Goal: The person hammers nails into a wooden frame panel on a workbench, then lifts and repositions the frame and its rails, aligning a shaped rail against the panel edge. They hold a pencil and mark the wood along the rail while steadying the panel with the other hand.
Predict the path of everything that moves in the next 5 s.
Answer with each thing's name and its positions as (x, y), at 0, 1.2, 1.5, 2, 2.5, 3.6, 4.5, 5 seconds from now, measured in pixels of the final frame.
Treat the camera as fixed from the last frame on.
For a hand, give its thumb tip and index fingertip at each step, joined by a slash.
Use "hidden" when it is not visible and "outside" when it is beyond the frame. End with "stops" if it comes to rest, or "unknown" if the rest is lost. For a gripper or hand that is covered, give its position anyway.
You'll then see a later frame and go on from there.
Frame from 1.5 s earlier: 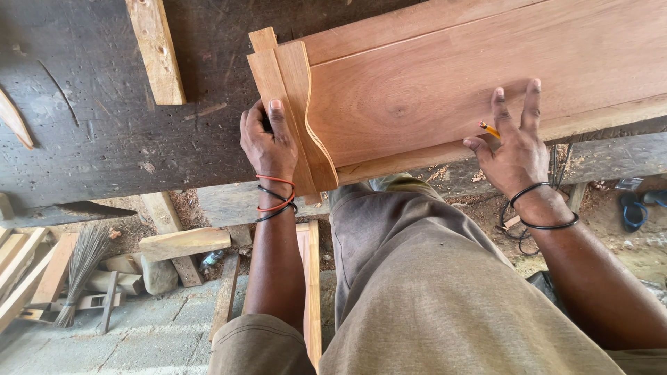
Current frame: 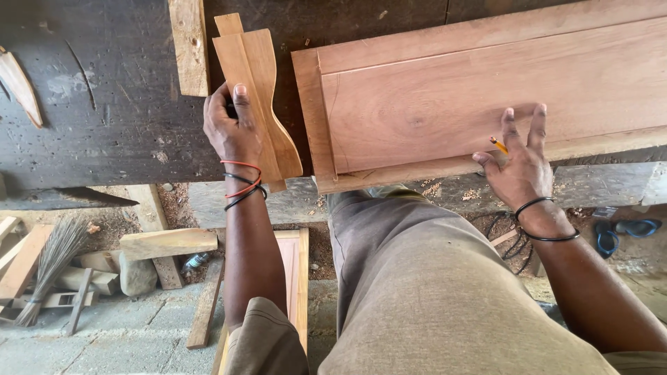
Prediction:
curved wooden rail template: (257, 104) (258, 100) (258, 101) (258, 102) (258, 101) (306, 122) (312, 121) (312, 121)
left hand: (242, 84)/(232, 86) (241, 82)/(235, 85) (241, 82)/(235, 85) (241, 83)/(235, 86) (239, 84)/(235, 87) (288, 105)/(284, 105) (297, 103)/(292, 104) (298, 102)/(291, 103)

